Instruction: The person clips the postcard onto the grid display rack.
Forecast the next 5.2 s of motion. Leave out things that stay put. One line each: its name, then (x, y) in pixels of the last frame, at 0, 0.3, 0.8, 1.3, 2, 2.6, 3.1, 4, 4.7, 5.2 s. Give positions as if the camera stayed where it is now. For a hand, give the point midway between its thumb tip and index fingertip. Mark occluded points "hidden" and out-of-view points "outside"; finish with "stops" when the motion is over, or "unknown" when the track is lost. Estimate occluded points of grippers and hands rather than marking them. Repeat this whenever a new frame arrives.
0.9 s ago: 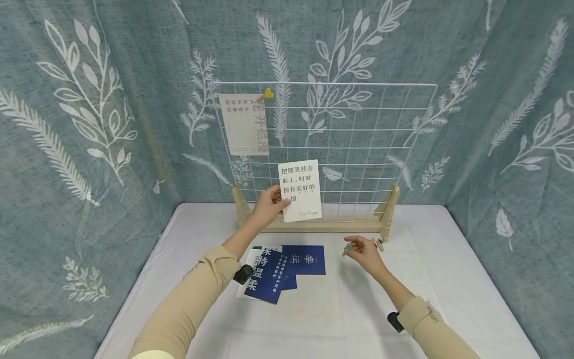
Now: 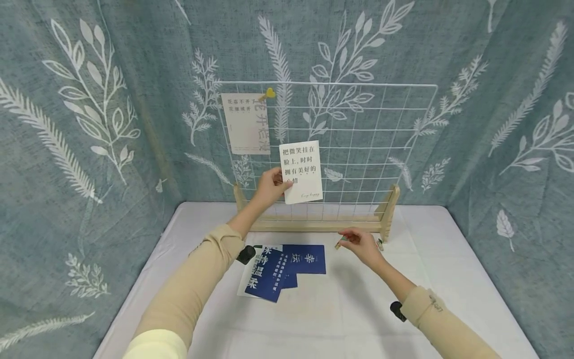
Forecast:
white postcard with four lines of black Chinese text: (301, 173) (300, 161) (303, 150) (308, 139) (310, 130) (311, 125) stops
wooden clip with green heart: (341, 241) (337, 232) (339, 212) (342, 194) (342, 152) (350, 107) (349, 94) (342, 95) (336, 97) (337, 98)
left hand: (281, 178) (280, 168) (281, 158) (286, 149) (287, 139) (288, 134) stops
right hand: (327, 236) (325, 227) (325, 209) (330, 192) (331, 148) (342, 106) (342, 92) (336, 93) (329, 96) (331, 96)

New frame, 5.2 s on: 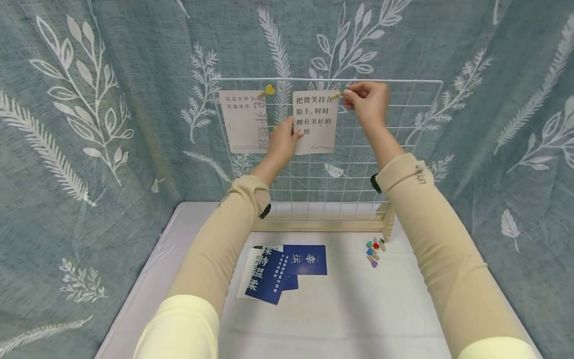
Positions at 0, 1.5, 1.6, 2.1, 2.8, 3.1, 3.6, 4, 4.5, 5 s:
left hand: (291, 131) (283, 129) (281, 133) (279, 141) (274, 161) (270, 180) (263, 204) (256, 228) (251, 249) (251, 255)
right hand: (333, 92) (340, 97) (341, 99) (343, 110) (344, 130) (347, 149) (354, 176) (360, 194) (361, 220) (365, 233)

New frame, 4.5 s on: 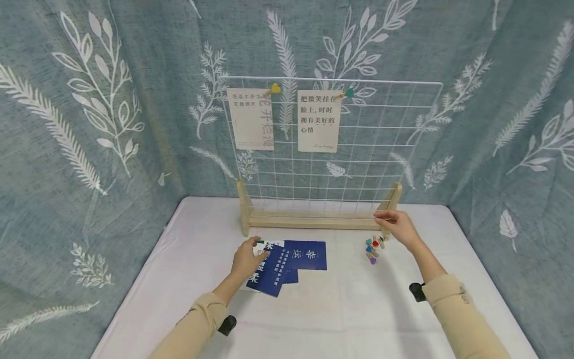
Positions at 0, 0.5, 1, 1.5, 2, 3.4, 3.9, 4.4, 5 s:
navy postcard with large white characters 保持温柔: (268, 269) (268, 269) (268, 269) (270, 269) (270, 268) (271, 262) (270, 262) (279, 261) (285, 259)
left hand: (254, 243) (254, 248) (256, 254) (257, 261) (257, 263) (258, 259) (253, 256) (261, 255) (265, 253)
right hand: (361, 216) (365, 229) (365, 243) (362, 247) (363, 246) (363, 245) (360, 243) (358, 241) (357, 246)

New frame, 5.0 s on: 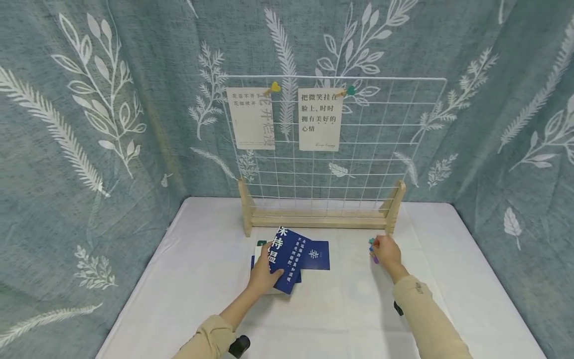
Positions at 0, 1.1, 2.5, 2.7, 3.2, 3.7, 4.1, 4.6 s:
navy postcard with large white characters 保持温柔: (286, 260) (295, 255) (310, 244) (313, 245) (313, 243) (316, 242) (319, 242) (322, 234)
left hand: (267, 254) (276, 248) (285, 243) (287, 245) (287, 244) (292, 245) (293, 244) (297, 234)
right hand: (360, 246) (359, 248) (354, 242) (353, 239) (352, 238) (356, 241) (357, 240) (357, 234)

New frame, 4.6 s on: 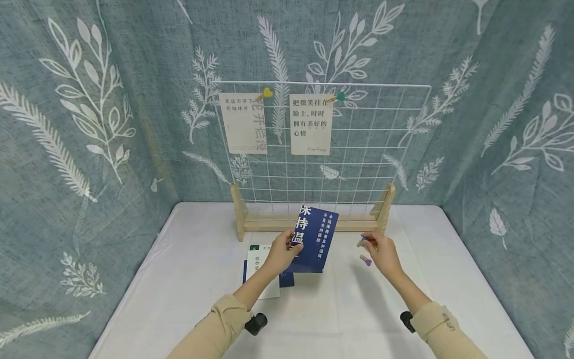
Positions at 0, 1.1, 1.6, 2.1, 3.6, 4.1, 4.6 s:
navy postcard with large white characters 保持温柔: (314, 236) (320, 216) (322, 207) (329, 198) (352, 150) (363, 139) (370, 129)
wooden clip with blue heart: (362, 240) (360, 220) (362, 214) (367, 212) (392, 163) (409, 127) (414, 105)
left hand: (290, 237) (296, 220) (298, 212) (305, 203) (324, 156) (335, 146) (341, 136)
right hand: (348, 236) (347, 219) (349, 215) (354, 210) (380, 164) (397, 129) (401, 108)

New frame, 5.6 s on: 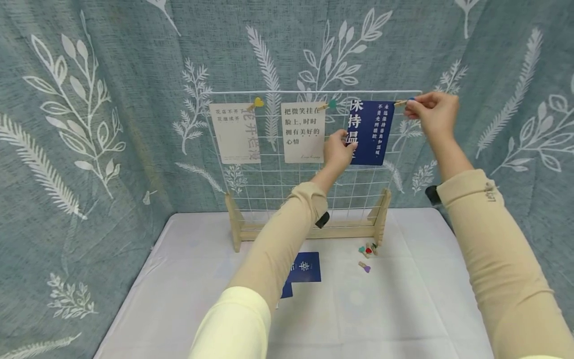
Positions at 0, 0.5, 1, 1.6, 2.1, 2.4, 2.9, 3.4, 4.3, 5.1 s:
left hand: (339, 139) (341, 136) (343, 139) (339, 139) (337, 139) (336, 141) (335, 143) (326, 145) (300, 176) (267, 206)
right hand: (392, 104) (393, 105) (390, 107) (387, 107) (390, 110) (393, 110) (394, 112) (394, 118) (383, 152) (369, 195)

